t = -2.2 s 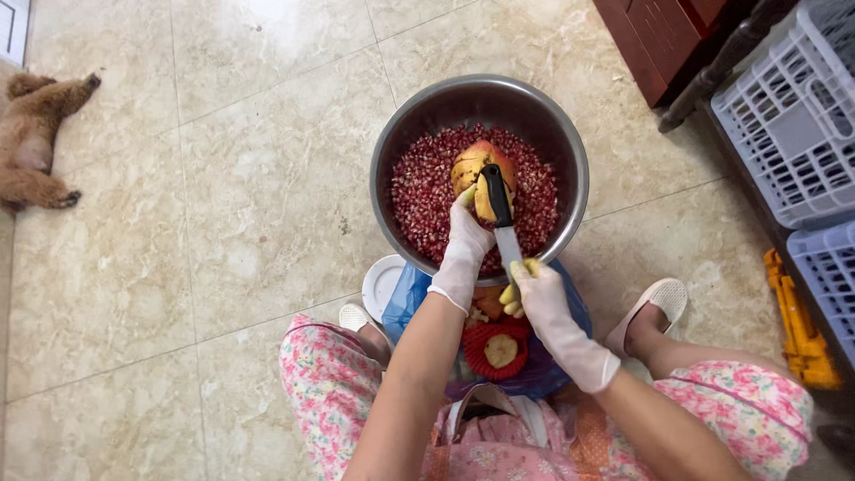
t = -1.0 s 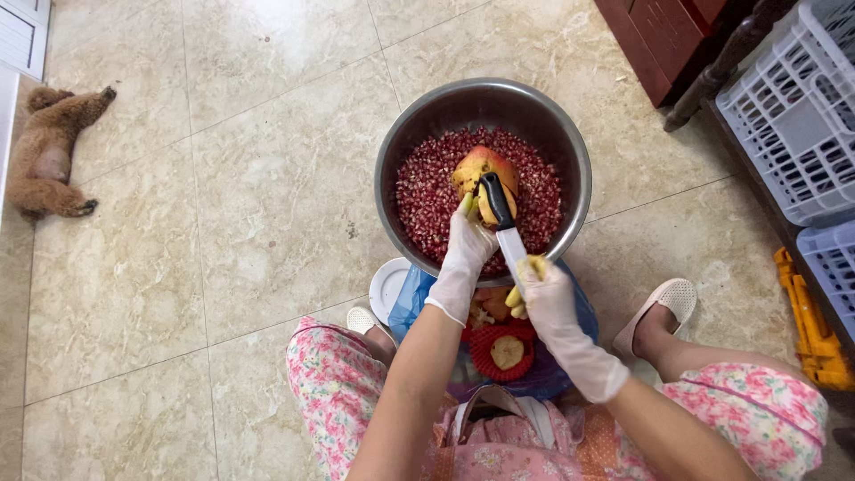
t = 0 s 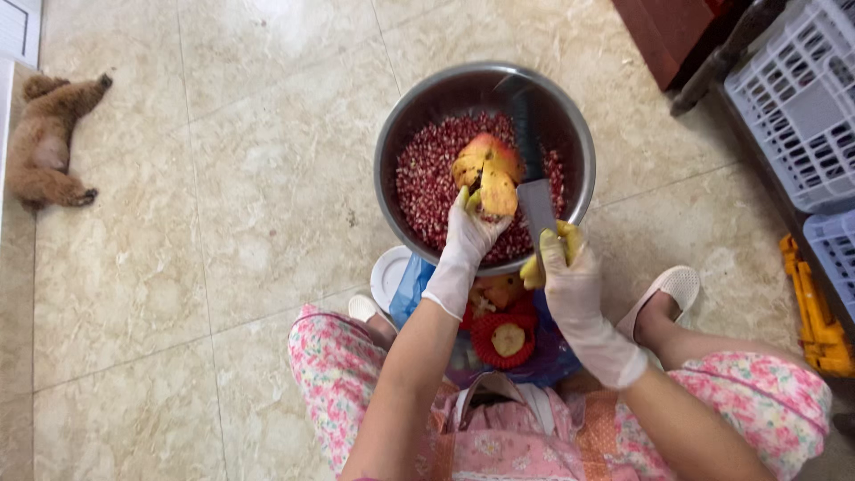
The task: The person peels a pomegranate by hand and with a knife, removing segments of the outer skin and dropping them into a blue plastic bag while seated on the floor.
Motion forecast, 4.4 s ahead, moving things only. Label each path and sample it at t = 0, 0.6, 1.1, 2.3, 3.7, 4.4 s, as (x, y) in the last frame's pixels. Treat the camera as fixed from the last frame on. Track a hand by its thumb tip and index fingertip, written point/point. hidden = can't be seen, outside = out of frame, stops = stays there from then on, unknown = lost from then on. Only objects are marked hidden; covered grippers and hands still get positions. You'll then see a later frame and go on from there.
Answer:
black-handled kitchen knife: (533, 180) (548, 163) (517, 206) (566, 156) (506, 219) (517, 195)
left hand: (462, 189)/(493, 183) (467, 186)/(484, 178) (461, 161)/(477, 164) (467, 176)/(487, 173) (473, 174)/(490, 165) (474, 185)/(491, 179)
right hand: (541, 246)/(533, 242) (543, 233)/(531, 236) (559, 227)/(546, 230) (557, 229)/(539, 226) (517, 249)/(506, 258) (535, 246)/(519, 250)

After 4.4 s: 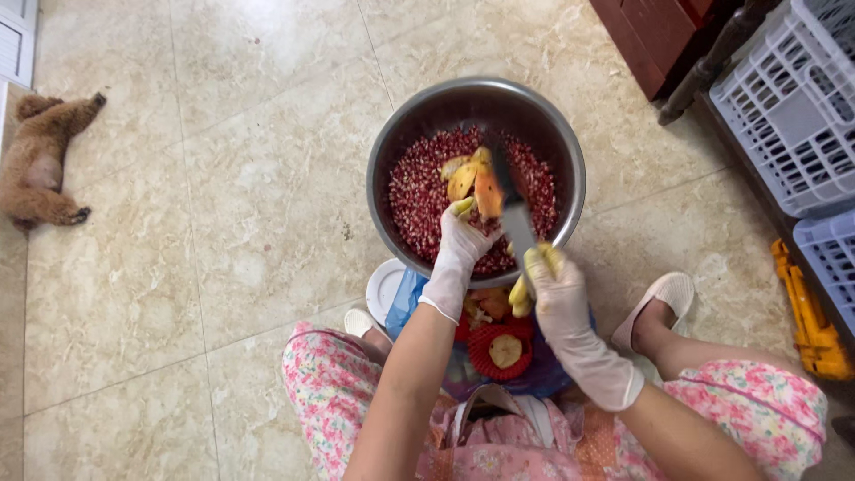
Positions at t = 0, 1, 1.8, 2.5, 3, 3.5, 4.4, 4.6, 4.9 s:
pomegranate with split yellow-red rind: (474, 182) (480, 180) (483, 186) (487, 191) (486, 190) (477, 199) (482, 190) (479, 193) (478, 183)
black-handled kitchen knife: (513, 206) (523, 203) (548, 174) (545, 194) (501, 226) (518, 200) (506, 236) (552, 210) (570, 198)
right hand: (531, 256)/(516, 260) (533, 247)/(518, 250) (536, 239)/(531, 234) (530, 252)/(522, 248) (519, 257)/(513, 254) (536, 247)/(529, 246) (508, 266)/(499, 274) (529, 268)/(518, 266) (535, 262)/(524, 264)

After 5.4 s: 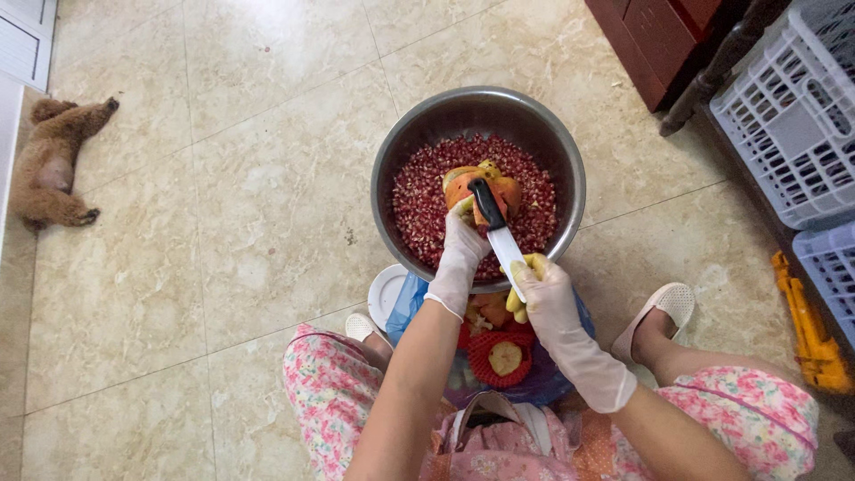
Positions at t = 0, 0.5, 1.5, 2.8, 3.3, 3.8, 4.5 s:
black-handled kitchen knife: (498, 228) (500, 231) (513, 210) (503, 231) (562, 188) (502, 218) (576, 200)
left hand: (472, 190)/(485, 185) (473, 189)/(486, 184) (477, 199)/(480, 192) (468, 196)/(483, 193) (473, 194)/(475, 184) (458, 203)/(459, 197) (478, 202)/(469, 159)
right hand: (515, 257)/(507, 267) (515, 259)/(506, 263) (531, 253)/(519, 257) (516, 253)/(506, 257) (545, 229)/(535, 230) (522, 249)/(513, 254) (546, 242)/(536, 238)

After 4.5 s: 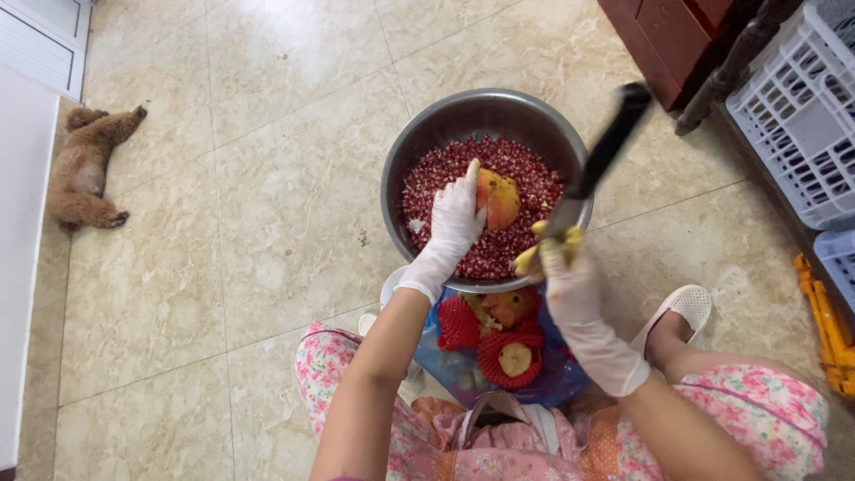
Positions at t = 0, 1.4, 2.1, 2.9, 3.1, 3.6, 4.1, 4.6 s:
pomegranate with split yellow-red rind: (494, 199) (496, 274) (497, 268) (497, 277) (497, 277) (498, 278) (497, 279) (495, 285)
black-handled kitchen knife: (574, 198) (601, 208) (574, 216) (571, 222) (580, 211) (586, 212) (579, 207) (574, 202)
left hand: (481, 202)/(471, 159) (493, 260)/(505, 256) (499, 263)/(497, 231) (500, 264)/(498, 245) (497, 265)/(497, 244) (497, 262)/(497, 243) (499, 263)/(498, 240) (507, 269)/(505, 248)
right hand: (545, 240)/(535, 236) (533, 220)/(524, 215) (516, 237)/(509, 226) (516, 233)/(509, 228) (528, 224)/(518, 223) (530, 224)/(521, 221) stops

